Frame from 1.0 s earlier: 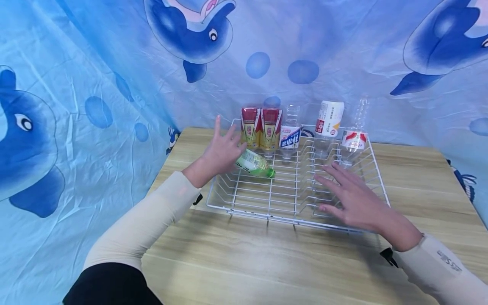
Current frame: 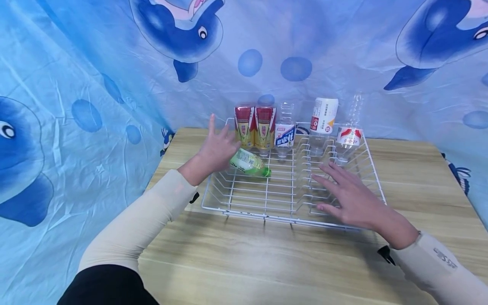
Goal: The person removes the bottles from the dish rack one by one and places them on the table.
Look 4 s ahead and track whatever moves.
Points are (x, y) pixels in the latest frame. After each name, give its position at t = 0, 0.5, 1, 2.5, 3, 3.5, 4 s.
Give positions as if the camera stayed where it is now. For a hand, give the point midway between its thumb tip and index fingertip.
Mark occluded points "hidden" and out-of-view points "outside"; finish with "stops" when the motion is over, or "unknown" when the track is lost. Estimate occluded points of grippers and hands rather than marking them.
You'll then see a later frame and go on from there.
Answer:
green plastic tea bottle: (241, 159) (241, 159) (240, 157) (269, 152) (280, 148) (294, 153) (302, 160)
left hand: (229, 155) (228, 151) (227, 150) (248, 155) (262, 157) (278, 163) (290, 170)

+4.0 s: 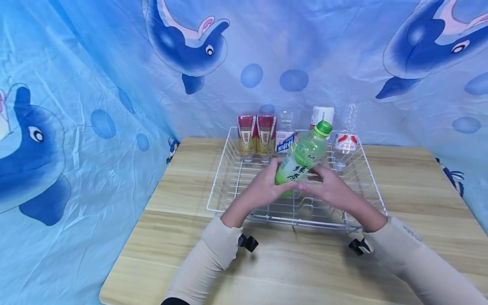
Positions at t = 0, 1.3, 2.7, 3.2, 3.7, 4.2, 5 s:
green plastic tea bottle: (301, 160) (304, 167) (318, 165) (341, 153) (372, 135) (403, 127) (413, 132)
left hand: (290, 171) (299, 181) (249, 191) (234, 188) (231, 191) (223, 191) (223, 192)
right hand: (295, 172) (296, 176) (311, 174) (334, 164) (362, 146) (389, 137) (401, 139)

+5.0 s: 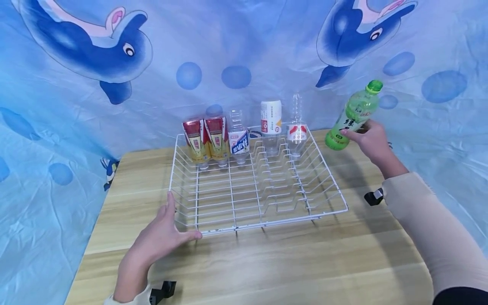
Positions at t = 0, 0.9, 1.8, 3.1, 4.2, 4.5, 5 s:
green plastic tea bottle: (353, 117) (352, 122) (343, 135) stops
left hand: (179, 212) (179, 212) (178, 213) (178, 211) (175, 182) (178, 150) (183, 137)
right hand: (344, 125) (344, 128) (337, 140) (347, 149) (321, 181) stops

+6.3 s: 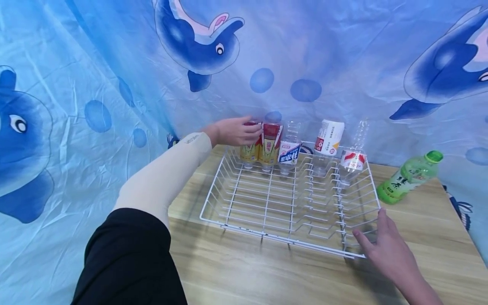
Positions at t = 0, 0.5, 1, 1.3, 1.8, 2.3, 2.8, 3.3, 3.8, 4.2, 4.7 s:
bottle with red and gold label: (250, 145) (250, 144) (250, 144) (250, 143) (247, 144) (248, 143) (247, 140) (246, 135) (266, 134) (271, 131) (279, 132)
left hand: (246, 135) (250, 135) (247, 136) (246, 136) (245, 135) (246, 134) (244, 132) (239, 128) (253, 128) (255, 129) (264, 138)

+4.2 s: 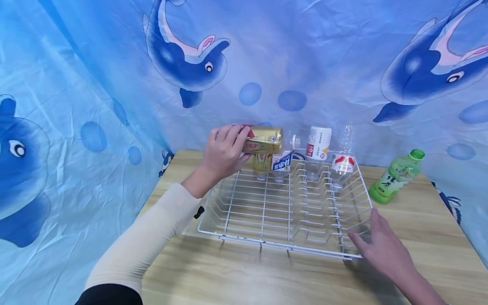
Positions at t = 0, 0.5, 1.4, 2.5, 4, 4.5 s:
bottle with red and gold label: (261, 140) (268, 140) (275, 146) (283, 152) (290, 165) (291, 168)
left hand: (246, 138) (254, 146) (265, 158) (274, 168) (281, 182) (262, 188)
right hand: (362, 219) (360, 218) (358, 218) (320, 177) (285, 173) (288, 173)

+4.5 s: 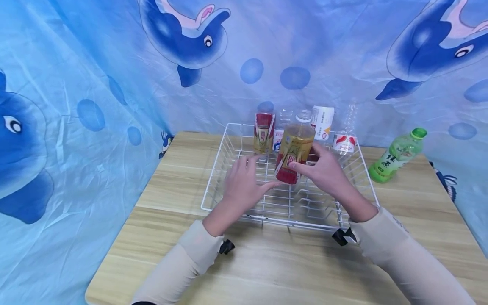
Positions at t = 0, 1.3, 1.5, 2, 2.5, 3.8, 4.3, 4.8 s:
bottle with red and gold label: (294, 150) (340, 153) (356, 155) (392, 157) (411, 168) (409, 181) stops
left hand: (264, 170) (218, 184) stops
right hand: (290, 155) (337, 159) (354, 159) (389, 160) (406, 172) (408, 183) stops

